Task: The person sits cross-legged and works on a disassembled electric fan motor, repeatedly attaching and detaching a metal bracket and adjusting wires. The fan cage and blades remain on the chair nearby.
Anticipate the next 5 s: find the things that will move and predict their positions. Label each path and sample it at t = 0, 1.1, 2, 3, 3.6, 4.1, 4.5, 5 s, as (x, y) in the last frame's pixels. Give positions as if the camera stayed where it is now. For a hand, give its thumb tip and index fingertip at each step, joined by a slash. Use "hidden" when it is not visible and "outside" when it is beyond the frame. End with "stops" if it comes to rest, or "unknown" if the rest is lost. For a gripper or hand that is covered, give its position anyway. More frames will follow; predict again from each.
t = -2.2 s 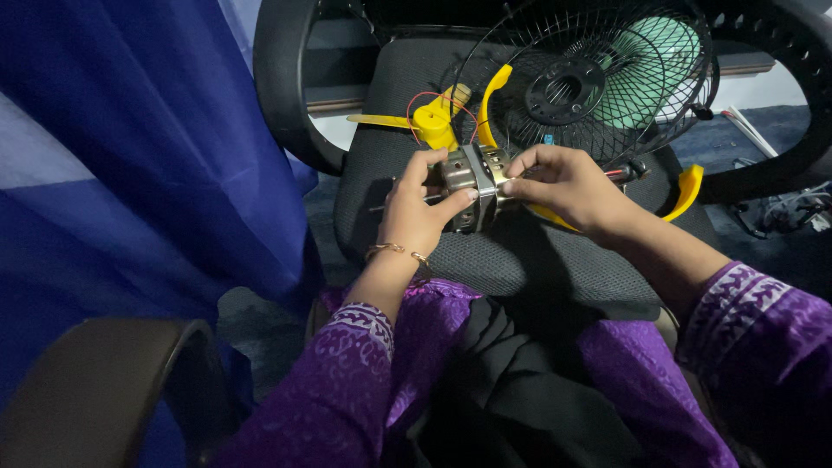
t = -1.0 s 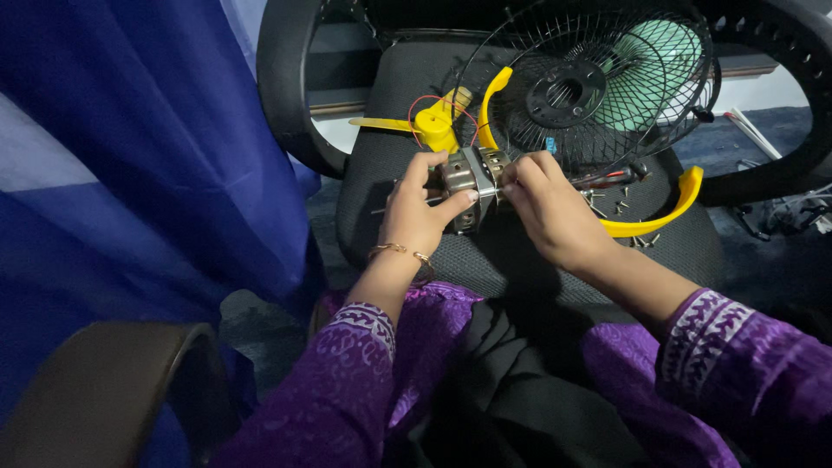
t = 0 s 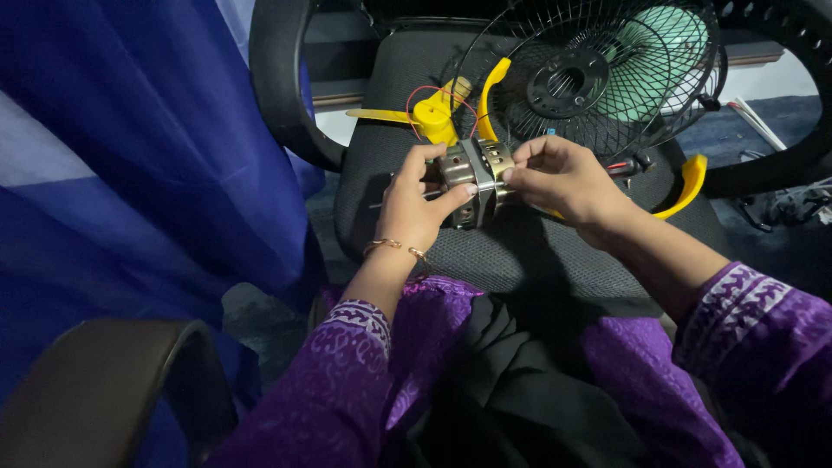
right hand: (511, 179)/(515, 165) (512, 181)/(516, 169) (509, 184)/(509, 185) (510, 180)/(514, 186) (508, 183)/(511, 183) (546, 196)/(555, 190) (587, 193)/(591, 185) (593, 194)/(592, 182)

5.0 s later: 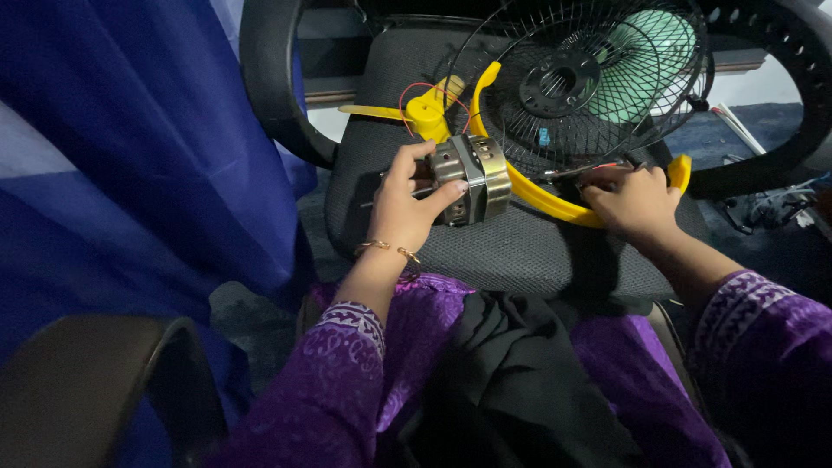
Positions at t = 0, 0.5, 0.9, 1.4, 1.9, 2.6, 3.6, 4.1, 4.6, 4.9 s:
right hand: (587, 195)/(586, 183) (588, 186)/(587, 182) (576, 184)/(602, 184) (574, 187)/(595, 186) (600, 180)/(611, 180) (505, 180)/(504, 176) (505, 182)/(503, 174) (501, 192)/(505, 177) (502, 189)/(507, 183) (505, 180)/(512, 178)

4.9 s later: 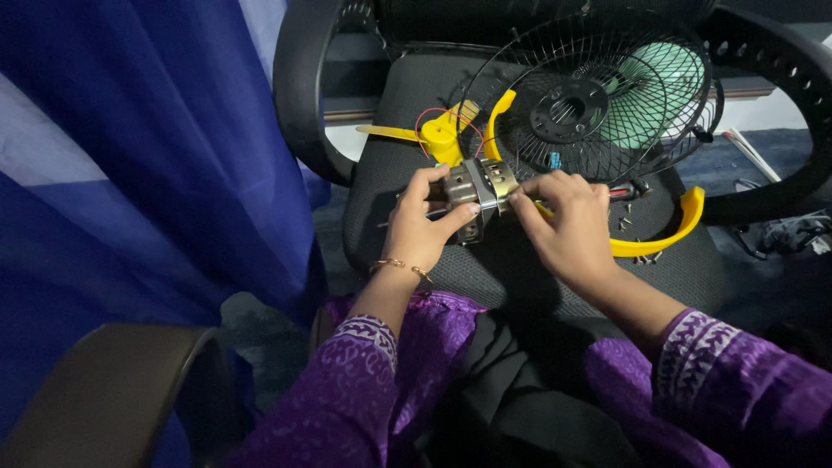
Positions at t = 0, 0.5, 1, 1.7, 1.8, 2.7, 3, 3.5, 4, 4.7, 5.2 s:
left hand: (476, 212)/(448, 172) (474, 210)/(446, 169) (475, 209)/(446, 169) (474, 210)/(445, 169) (474, 209)/(446, 169) (488, 197)/(462, 155) (486, 202)/(458, 161) (483, 204)/(458, 164) stops
right hand: (516, 200)/(523, 198) (525, 190)/(521, 182) (507, 211)/(512, 197) (512, 210)/(521, 194) (509, 209)/(512, 193) (522, 201)/(532, 183) (523, 203)/(528, 185) (512, 203)/(524, 185) (519, 208)/(525, 186) (516, 208)/(523, 196) (523, 198)/(532, 190)

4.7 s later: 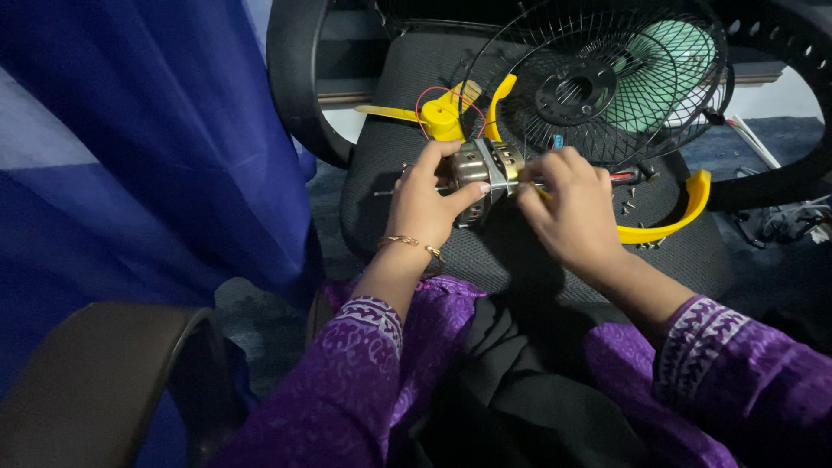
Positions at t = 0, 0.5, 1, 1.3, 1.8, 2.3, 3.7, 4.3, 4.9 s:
right hand: (521, 192)/(529, 179) (529, 181)/(538, 172) (522, 185)/(533, 170) (520, 184)/(534, 166) (518, 188)/(517, 174) (520, 186)/(521, 177) (523, 172)/(510, 156) stops

